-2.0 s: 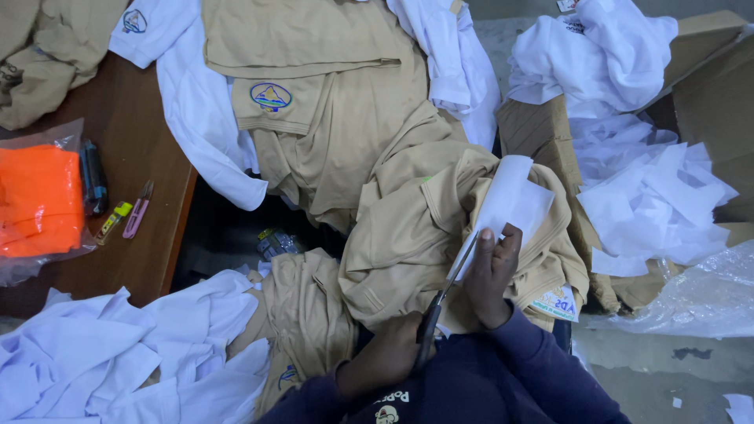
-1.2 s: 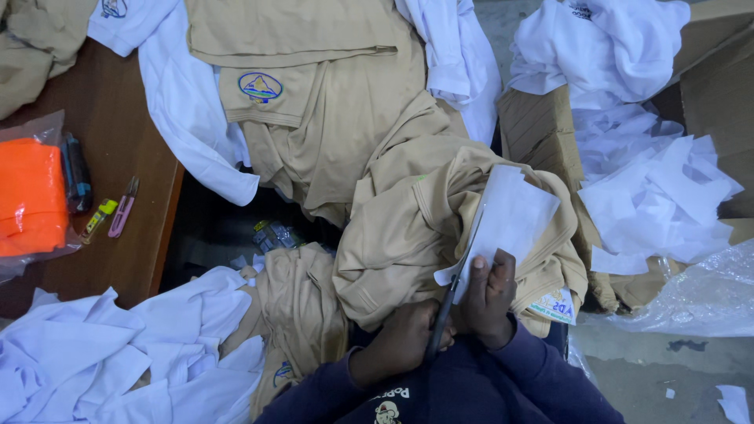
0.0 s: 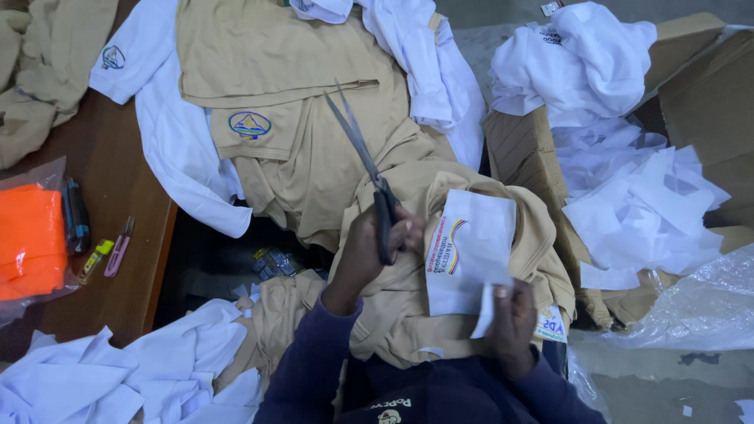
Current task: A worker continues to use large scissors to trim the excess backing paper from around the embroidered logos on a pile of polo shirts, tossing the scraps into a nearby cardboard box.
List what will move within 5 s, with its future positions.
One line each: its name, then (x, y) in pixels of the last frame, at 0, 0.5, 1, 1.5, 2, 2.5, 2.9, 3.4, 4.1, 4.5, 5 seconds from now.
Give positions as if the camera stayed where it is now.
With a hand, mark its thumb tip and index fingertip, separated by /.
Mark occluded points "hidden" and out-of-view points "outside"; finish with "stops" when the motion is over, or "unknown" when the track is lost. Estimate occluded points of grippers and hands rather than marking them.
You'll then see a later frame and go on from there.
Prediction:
large black-handled scissors: (378, 183) (415, 162) (327, 201) (383, 250) (379, 241) (410, 254) (422, 329) (436, 309) (441, 304) (448, 294) (420, 303)
beige polo shirt: (442, 265) (466, 271) (445, 265) (426, 259) (418, 262) (430, 264) (421, 267) (416, 258) (418, 256) (423, 254) (428, 254)
large white backing paper piece: (474, 250) (464, 249) (424, 249) (484, 272) (459, 251) (463, 239) (505, 225) (522, 232) (509, 242) (508, 253) (512, 272)
small white paper strip: (485, 310) (695, 249) hidden hidden hidden hidden hidden hidden hidden hidden hidden
left hand: (415, 223)/(408, 216) (442, 206)/(428, 194) (385, 221)/(378, 215) (428, 305)/(430, 281) (417, 277)/(412, 265) (420, 290)/(414, 281) (408, 369)/(402, 360) (421, 351)/(413, 337) (428, 347)/(419, 336) (434, 343)/(431, 335) (381, 324)/(380, 315)
right hand: (506, 286)/(503, 283) (688, 230)/(673, 235) (445, 309)/(473, 274) (558, 229)/(558, 237) (499, 219)/(509, 209) (428, 287)/(431, 281) (499, 251)/(495, 279) (506, 263)/(503, 287) (486, 280)/(478, 288) (475, 290)/(469, 306) (555, 277)/(509, 274)

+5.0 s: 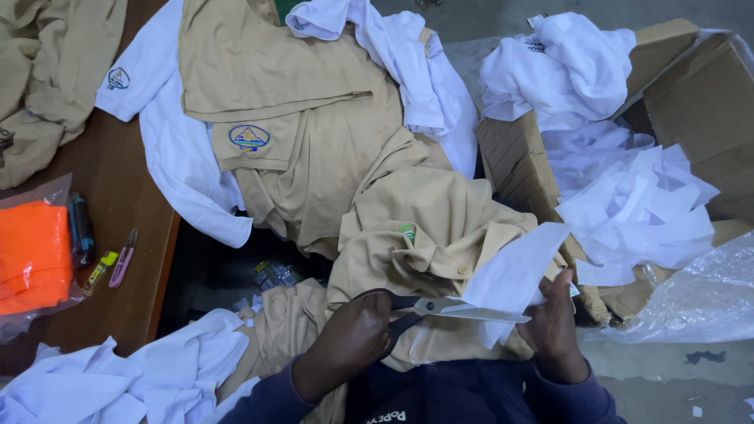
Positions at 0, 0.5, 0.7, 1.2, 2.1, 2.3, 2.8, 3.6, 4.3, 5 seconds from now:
large black-handled scissors: (424, 306) (419, 332) (427, 324) (445, 317) (440, 309) (433, 313) (449, 285) (404, 276) (401, 308) (416, 310)
beige polo shirt: (430, 259) (429, 261) (429, 258) (433, 257) (441, 251) (444, 256) (448, 253) (437, 256) (437, 253) (440, 249)
large white backing paper piece: (514, 273) (532, 282) (533, 284) (539, 295) (509, 324) (503, 354) (463, 348) (469, 293) (490, 303) (474, 313)
left hand: (386, 328)/(385, 319) (408, 354)/(399, 346) (399, 356)/(398, 350) (411, 348)/(417, 334) (399, 328)/(395, 317) (395, 320)/(388, 312) (448, 340)/(442, 302) (402, 300)/(389, 292) (370, 335)/(368, 331) (385, 337)/(378, 343)
right hand: (556, 276)/(511, 276) (523, 292)/(519, 284) (522, 297)/(524, 272) (514, 314)/(514, 289) (536, 318)/(515, 291) (508, 306)/(492, 301) (471, 317)/(469, 296) (487, 276)/(493, 281) (497, 276)/(493, 271) (469, 295)/(475, 297)

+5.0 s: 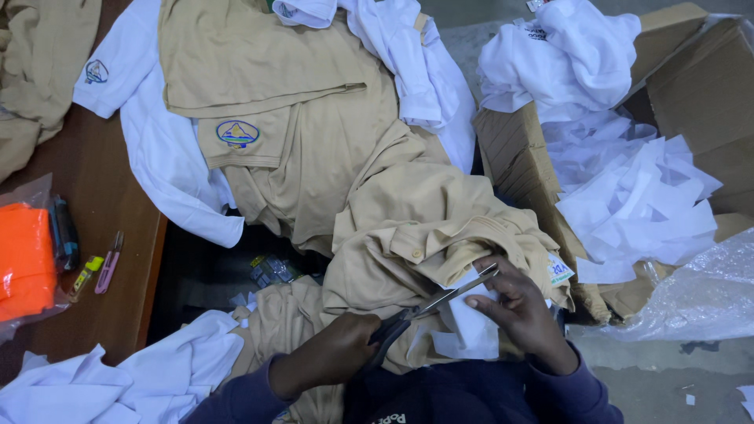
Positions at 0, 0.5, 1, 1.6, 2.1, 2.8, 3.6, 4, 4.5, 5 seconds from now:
large black-handled scissors: (412, 313) (399, 276) (380, 251) (349, 219) (223, 221) (67, 372) (326, 276) (426, 264) (436, 316) (400, 295)
beige polo shirt: (436, 253) (441, 261) (454, 275) (466, 260) (320, 284) outside (282, 367) stops
large white backing paper piece: (471, 318) (483, 331) (643, 203) hidden hidden hidden hidden hidden hidden hidden
left hand: (380, 342)/(373, 348) (395, 327)/(396, 313) (377, 292)/(362, 278) (394, 253)/(376, 235) (317, 261)/(316, 232) (135, 415)/(123, 392) (353, 302)/(344, 299) (446, 314)/(437, 305) (446, 376)/(435, 364) (440, 344)/(425, 347)
right hand: (467, 300)/(472, 302) (492, 320)/(487, 316) (588, 245)/(642, 207) (566, 211)/(542, 199) (377, 288)/(384, 219) outside (523, 282)/(546, 269) (536, 313)/(541, 315) (518, 301)/(537, 339) (436, 391)/(425, 340)

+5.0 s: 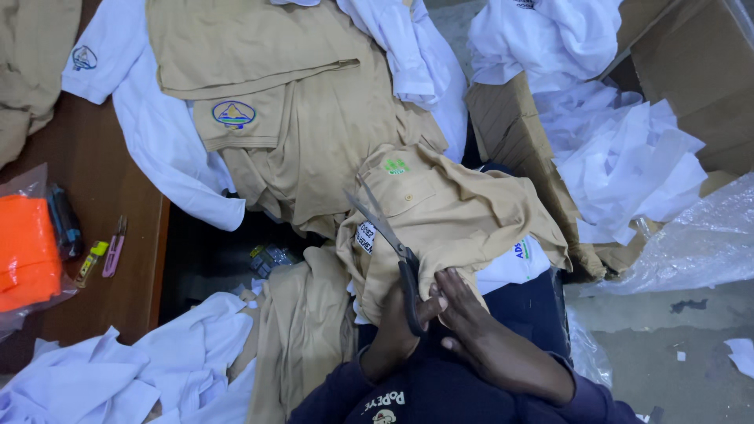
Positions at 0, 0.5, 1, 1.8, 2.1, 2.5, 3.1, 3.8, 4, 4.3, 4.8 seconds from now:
large black-handled scissors: (404, 254) (437, 259) (445, 278) (443, 266) (446, 264) (428, 256) (392, 248) (442, 241) (439, 247) (409, 238) (429, 233)
beige polo shirt with green logo: (448, 224) (443, 226) (437, 224) (442, 226) (442, 224) (447, 229) (443, 227) (430, 214) (421, 214) (433, 216) (440, 214)
white backing paper piece: hidden (455, 336) (453, 343) (455, 325) (465, 317) (457, 319) (437, 313) (440, 238) (473, 233) (475, 251) (492, 279)
left hand: (445, 296)/(430, 301) (445, 311)/(442, 293) (455, 323)/(449, 305) (459, 318)/(442, 312) (459, 320)/(455, 308) (452, 311)/(451, 296) (424, 282)/(417, 275) (462, 282)/(448, 267) (454, 282)/(441, 268) (437, 276)/(427, 266) (452, 275)/(435, 256)
right hand: (443, 339)/(430, 292) (456, 319)/(444, 301) (459, 308)/(471, 326) (423, 278)/(417, 291) (431, 276)/(424, 285) (427, 268)/(421, 271) (457, 322)/(460, 324) (483, 223)/(491, 226) (530, 205)/(530, 213) (514, 230)/(504, 212) (504, 279)/(510, 243)

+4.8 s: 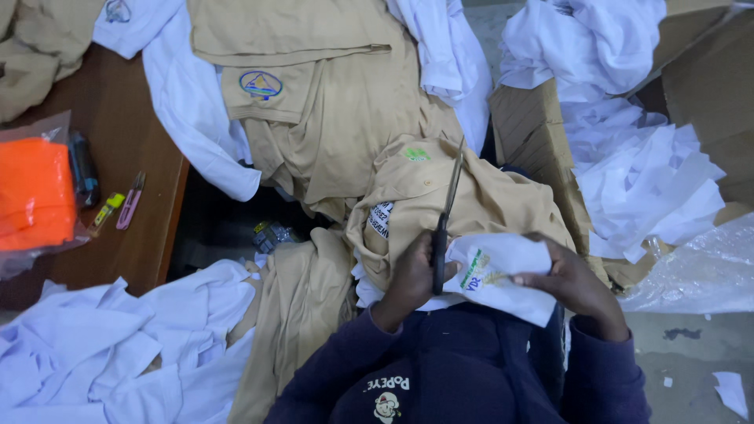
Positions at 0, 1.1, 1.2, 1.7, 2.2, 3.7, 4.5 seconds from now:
large black-handled scissors: (443, 221) (459, 200) (440, 177) (442, 214) (447, 285) (444, 252) (402, 301)
white backing paper piece: (501, 273) (518, 254) (512, 268) (509, 218) (499, 189) (482, 210) (508, 241)
left hand: (462, 265)/(446, 245) (475, 242)/(475, 231) (468, 227)/(466, 219) (491, 257)/(481, 251) (431, 325)/(436, 326) (438, 299)/(438, 275) (373, 337)/(375, 319)
right hand: (513, 275)/(522, 240) (509, 276)/(512, 298) (499, 286)/(513, 306) (512, 240)/(504, 247) (508, 199)/(507, 221) (473, 245)/(473, 256) (495, 253)/(493, 250)

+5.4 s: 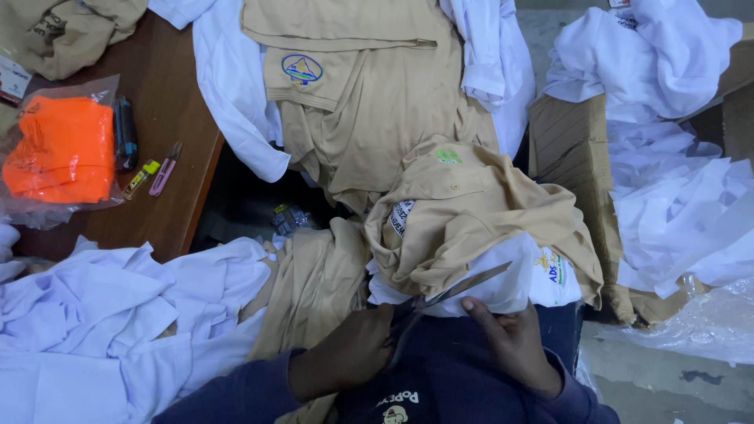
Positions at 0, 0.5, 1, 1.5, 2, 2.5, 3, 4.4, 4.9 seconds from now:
large black-handled scissors: (419, 305) (420, 304) (418, 307) (424, 311) (422, 313) (407, 319) (406, 330) (469, 208) (446, 202)
beige polo shirt with green logo: (471, 218) (475, 220) (476, 217) (471, 220) (471, 221) (475, 224) (474, 222) (496, 215) (496, 215)
white backing paper piece: (501, 273) (508, 289) (561, 298) (498, 309) (481, 319) (495, 342) (482, 349) (750, 188) (728, 209)
left hand: (399, 339)/(398, 325) (384, 332)/(384, 320) (376, 335)/(379, 321) (400, 346)/(396, 333) (387, 349)/(383, 337) (356, 334)/(364, 328) (365, 368)/(366, 357) (470, 247)/(463, 236) (448, 241)/(436, 238)
right hand: (470, 301)/(475, 282) (507, 307)/(498, 289) (555, 287)/(547, 274) (506, 297)/(507, 266) (482, 321)/(481, 305) (486, 308)/(484, 301) (468, 319)/(471, 315) (739, 220)/(745, 224) (646, 231)/(645, 234)

